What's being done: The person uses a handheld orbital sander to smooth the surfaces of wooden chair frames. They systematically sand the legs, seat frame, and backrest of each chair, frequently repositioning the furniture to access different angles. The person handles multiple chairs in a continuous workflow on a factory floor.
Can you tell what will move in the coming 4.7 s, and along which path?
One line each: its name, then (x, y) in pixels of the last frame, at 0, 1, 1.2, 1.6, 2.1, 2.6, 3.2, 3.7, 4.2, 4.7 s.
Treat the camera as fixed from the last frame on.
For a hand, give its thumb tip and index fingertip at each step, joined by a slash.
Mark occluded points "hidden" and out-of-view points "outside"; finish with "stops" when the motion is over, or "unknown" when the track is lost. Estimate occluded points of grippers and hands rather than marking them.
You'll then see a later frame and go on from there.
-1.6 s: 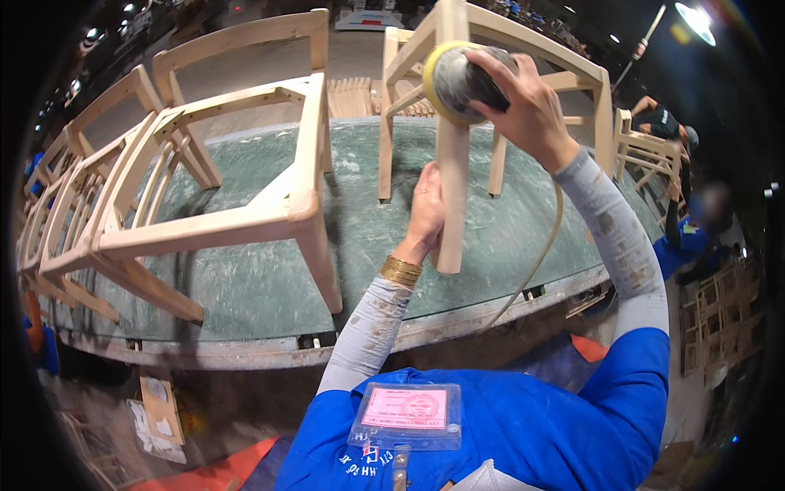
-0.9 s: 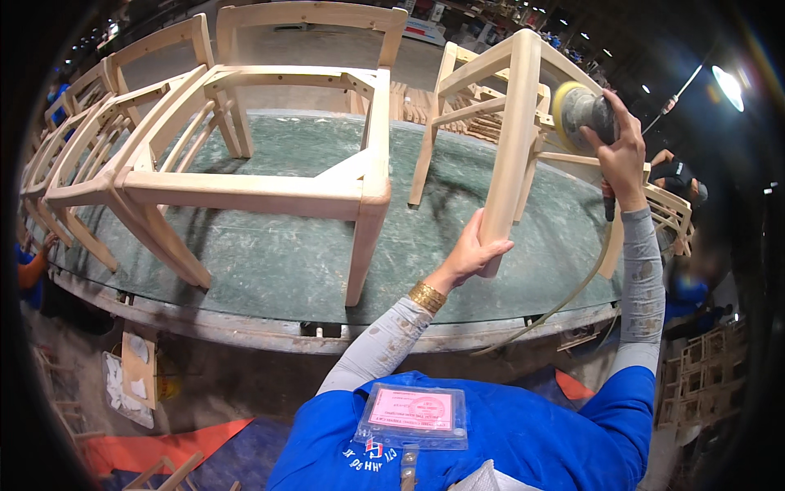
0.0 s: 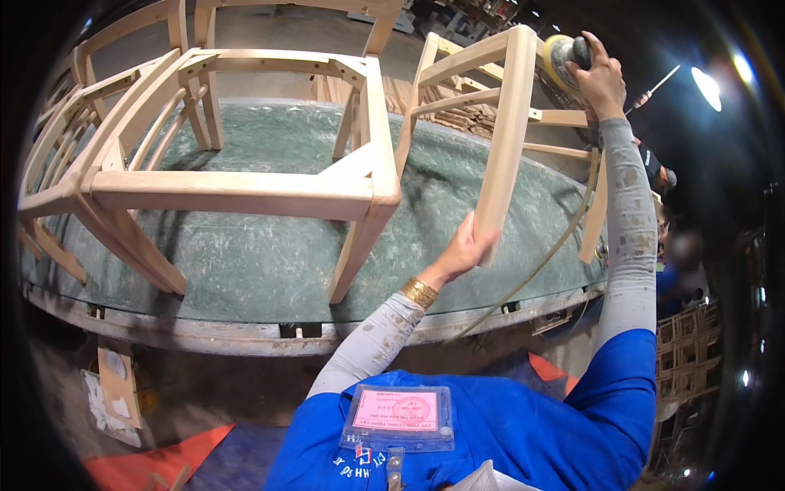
orbital sander with yellow pad: (567, 61) (427, 286) (427, 286) (427, 286) (427, 286) (427, 286) (432, 284) (589, 315) (590, 304) (466, 310)
wooden chair frame: (505, 117) (510, 131) (508, 125) (528, 161) (543, 163) (543, 147) (548, 158) (552, 159) (556, 154) (554, 161)
left hand: (493, 227)/(495, 216) (502, 262)/(499, 229) (495, 268)/(495, 240) (477, 190)/(468, 155) (510, 181)/(503, 178) (550, 145)/(544, 143) (559, 141)/(552, 137) (560, 144)/(552, 139) (562, 150)/(556, 146) (561, 149)/(553, 145)
right hand: (570, 66)/(587, 38) (470, 261)/(473, 250) (507, 201)/(503, 192) (501, 280)/(506, 271) (550, 313)/(548, 298) (552, 273)/(570, 261) (427, 289)/(439, 267) (573, 323)/(604, 313) (576, 315)/(605, 303) (457, 324)/(480, 295)

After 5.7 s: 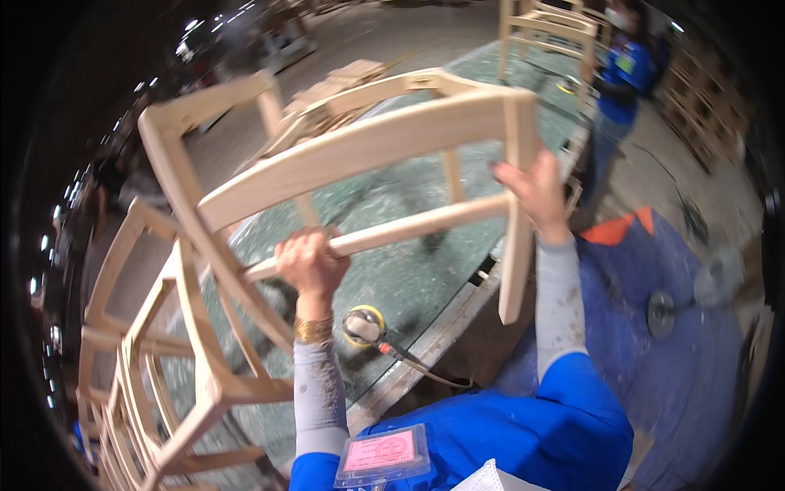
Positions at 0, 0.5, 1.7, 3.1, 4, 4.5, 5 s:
orbital sander with yellow pad: (364, 327) (364, 327) (364, 327) (364, 327) (358, 357) (114, 250) (124, 222)
wooden chair frame: (356, 172) (385, 112) (394, 106) stops
wooden chair frame: (178, 338) (178, 338) (190, 399) (137, 335) (172, 297) (172, 295) (178, 291)
left hand: (332, 233)/(326, 247) (346, 158)/(330, 133) (336, 414)/(307, 419) (124, 385)/(125, 385) (117, 379)/(119, 379) stops
right hand: (497, 175)/(503, 140) (393, 163)/(423, 148) (221, 204)/(218, 214) (252, 247)/(274, 248) (364, 356)/(344, 333) (119, 265)/(95, 244) (122, 240)/(100, 209)

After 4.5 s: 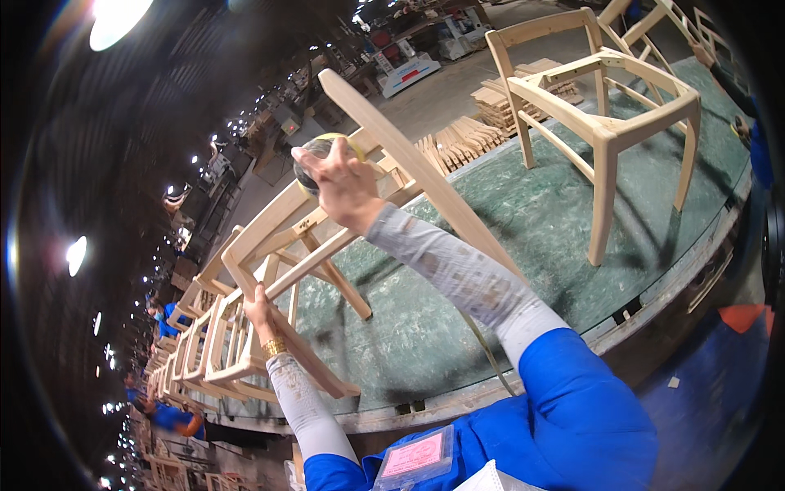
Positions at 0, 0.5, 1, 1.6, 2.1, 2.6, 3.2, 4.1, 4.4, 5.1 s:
orbital sander with yellow pad: (324, 163) (340, 144) (341, 163) (360, 289) (515, 267) (528, 265) (483, 233) (496, 216) (534, 259) (506, 248)
wooden chair frame: (350, 227) (353, 227) (348, 235) (352, 211) (357, 227) (351, 224) (359, 228) (362, 220) stops
left hand: (258, 283)/(260, 282) (258, 282)/(257, 281) (254, 293)/(253, 291) (256, 279)/(258, 280) (261, 300)/(272, 306) (272, 318)/(292, 316) (276, 316)/(292, 319) (283, 319)/(297, 324) (278, 315)/(293, 320) (286, 316)/(293, 320)
right hand: (322, 178)/(300, 153) (330, 159)/(312, 127) (332, 181)/(313, 147) (373, 304)/(342, 260) (531, 289)/(531, 244) (551, 274)/(551, 232) (512, 239)/(500, 197) (522, 227)/(512, 187) (559, 273)/(557, 231) (534, 266)/(528, 228)

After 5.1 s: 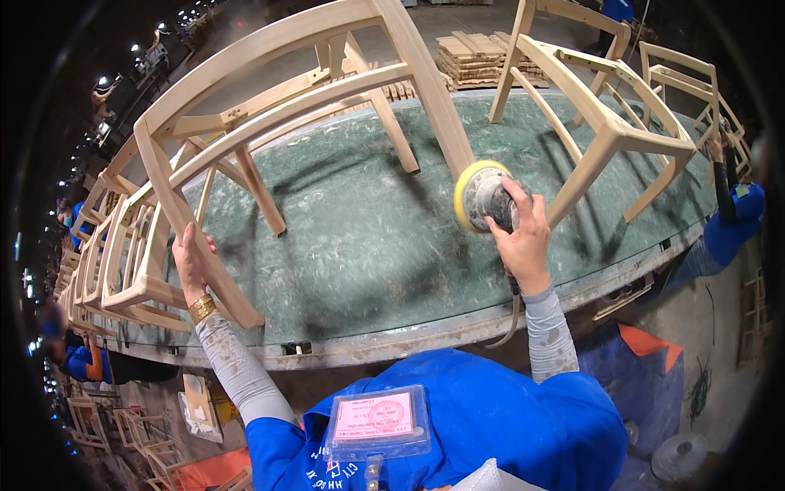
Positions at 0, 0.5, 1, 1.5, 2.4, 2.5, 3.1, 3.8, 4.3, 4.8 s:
orbital sander with yellow pad: (487, 198) (486, 208) (483, 207) (489, 244) (428, 299) (410, 300) (376, 295) stops
wooden chair frame: (307, 117) (311, 114) (310, 114) (311, 115) (292, 112) (287, 110) (271, 122) (317, 115) (363, 109) (338, 81)
left hand: (191, 223)/(198, 230) (193, 220)/(199, 225) (194, 222)/(199, 224) (192, 214)/(196, 219) (203, 196)/(230, 190) (209, 193)/(234, 190) (221, 174)/(239, 168) (283, 218)/(282, 211) (299, 209)/(295, 209) (239, 190)/(231, 180)
right hand: (493, 225)/(506, 185) (490, 227)/(505, 189) (486, 228)/(500, 188) (496, 264)/(509, 223) (440, 308)/(433, 270) (422, 310)/(416, 272) (381, 303)/(380, 271) (289, 308)/(309, 284) (362, 348)/(388, 333) (494, 220)/(487, 233)

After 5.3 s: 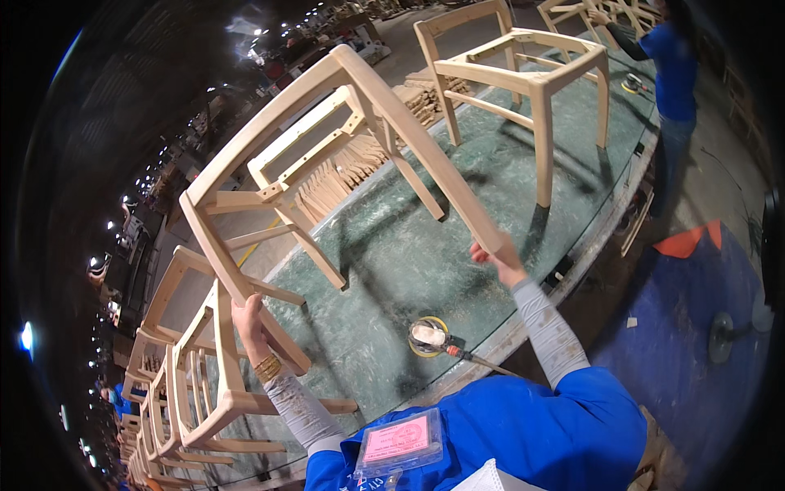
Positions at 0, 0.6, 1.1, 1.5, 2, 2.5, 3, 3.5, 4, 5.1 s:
orbital sander with yellow pad: (428, 336) (425, 333) (514, 254) (518, 260) (517, 254) (513, 252) (546, 311) (472, 340) (411, 360) (411, 382)
wooden chair frame: (331, 178) (326, 172) (328, 178) (326, 178) (327, 174) (324, 175) (306, 183) (276, 223) (264, 246) (255, 264)
left hand: (256, 293)/(249, 289) (252, 280)/(246, 279) (253, 290)/(243, 285) (257, 303)/(245, 293) (257, 303)/(246, 293) (259, 304)/(248, 293) (249, 314)/(274, 309) (265, 302)/(279, 290) (256, 305)/(278, 268) (283, 309)/(305, 294)
right hand: (477, 228)/(469, 240) (419, 337)/(408, 319) (522, 274)/(532, 227) (527, 274)/(533, 228) (527, 272)/(533, 228) (525, 274)/(529, 230) (553, 319)/(559, 278) (477, 346)/(470, 313) (421, 363)/(404, 333) (417, 359)/(421, 333)

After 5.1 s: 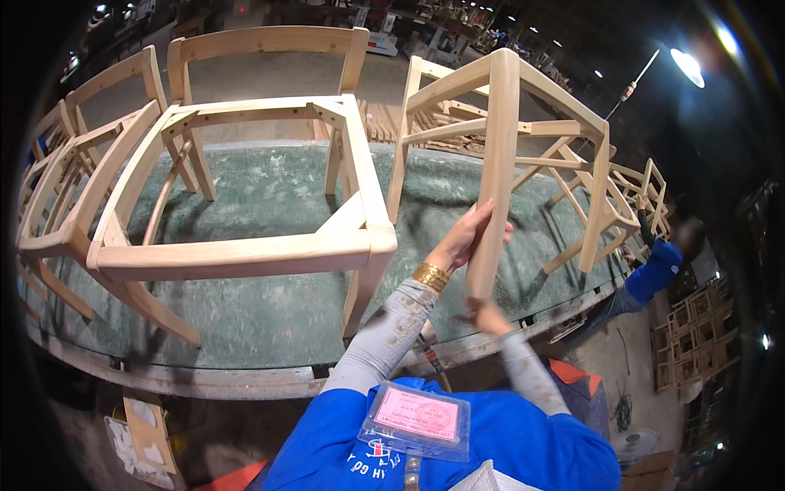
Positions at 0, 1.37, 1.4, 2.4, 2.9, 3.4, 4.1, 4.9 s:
orbital sander with yellow pad: (424, 336) (564, 140) (568, 144) (581, 230) (558, 266) (470, 321) (459, 310) (459, 310)
wooden chair frame: (497, 147) (505, 162) (507, 162) (505, 164) (500, 160) (513, 136) (521, 134) (557, 171)
left hand: (492, 201)/(503, 206) (524, 287)/(518, 276) (524, 288)/(518, 276) (527, 287)/(522, 271) (525, 284)/(525, 272) (521, 225)/(515, 224) (522, 187)/(504, 183) (519, 168)/(509, 169)
right hand: (455, 317)/(462, 298) (566, 152)/(593, 113) (567, 153)/(594, 114) (583, 261)/(608, 209) (552, 291)/(596, 254) (472, 324)/(492, 302) (490, 267)/(499, 256) (521, 325)/(528, 307)

